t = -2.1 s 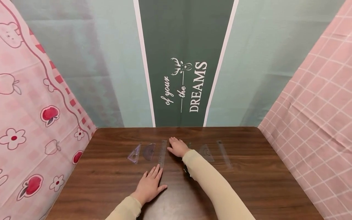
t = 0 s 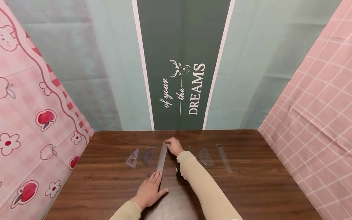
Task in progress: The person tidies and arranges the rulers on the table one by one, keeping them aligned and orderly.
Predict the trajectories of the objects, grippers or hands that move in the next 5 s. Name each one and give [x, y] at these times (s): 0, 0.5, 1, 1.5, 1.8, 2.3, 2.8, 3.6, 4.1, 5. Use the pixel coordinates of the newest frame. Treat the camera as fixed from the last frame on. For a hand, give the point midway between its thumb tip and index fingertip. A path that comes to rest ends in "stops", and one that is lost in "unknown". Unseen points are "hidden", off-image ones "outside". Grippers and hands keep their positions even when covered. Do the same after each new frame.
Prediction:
clear straight ruler: [162, 158] [162, 157] [163, 158] [163, 161] [164, 163] [165, 165] [166, 168] [165, 174] [163, 178] [157, 181]
right hand: [168, 144] [168, 143] [170, 143] [169, 146] [169, 147] [170, 149] [171, 151] [171, 156] [167, 159] [162, 162]

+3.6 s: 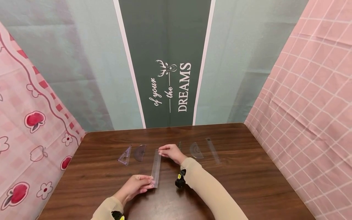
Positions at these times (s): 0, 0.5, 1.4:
clear straight ruler: [156, 169] [153, 172] [148, 176]
left hand: [156, 182] [153, 188] [147, 191]
right hand: [161, 152] [157, 155] [153, 158]

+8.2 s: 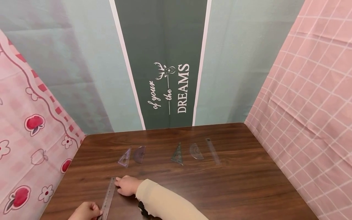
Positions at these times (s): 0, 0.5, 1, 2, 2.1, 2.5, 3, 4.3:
right hand: [116, 189] [123, 187] [131, 179] [144, 169] [145, 169] [149, 169] [158, 169] [177, 165]

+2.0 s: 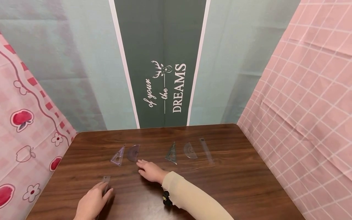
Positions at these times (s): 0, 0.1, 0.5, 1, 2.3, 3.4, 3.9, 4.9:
left hand: [111, 190] [112, 189] [116, 187] [124, 186] [141, 179] [157, 176] [164, 178] [180, 179]
right hand: [139, 169] [140, 169] [145, 169] [154, 169] [173, 165] [186, 160] [192, 159] [199, 158]

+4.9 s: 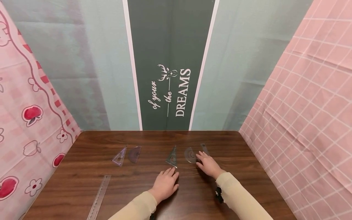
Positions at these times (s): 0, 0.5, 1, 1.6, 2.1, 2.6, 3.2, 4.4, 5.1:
left hand: [182, 182] [189, 181] [199, 182] [211, 181] [217, 184] [221, 184] stops
right hand: [201, 161] [205, 160] [209, 155] [212, 151] [212, 149] [211, 151] [209, 148] [205, 146] [206, 146]

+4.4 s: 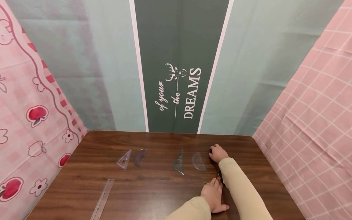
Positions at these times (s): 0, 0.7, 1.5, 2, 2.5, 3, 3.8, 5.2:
clear gray-tinted straight ruler: [216, 165] [216, 164] [217, 161] [219, 164] [219, 166] [219, 166] [216, 169] [209, 173]
right hand: [215, 153] [216, 152] [222, 148] [225, 150] [226, 150] [225, 149] [224, 153] [218, 157]

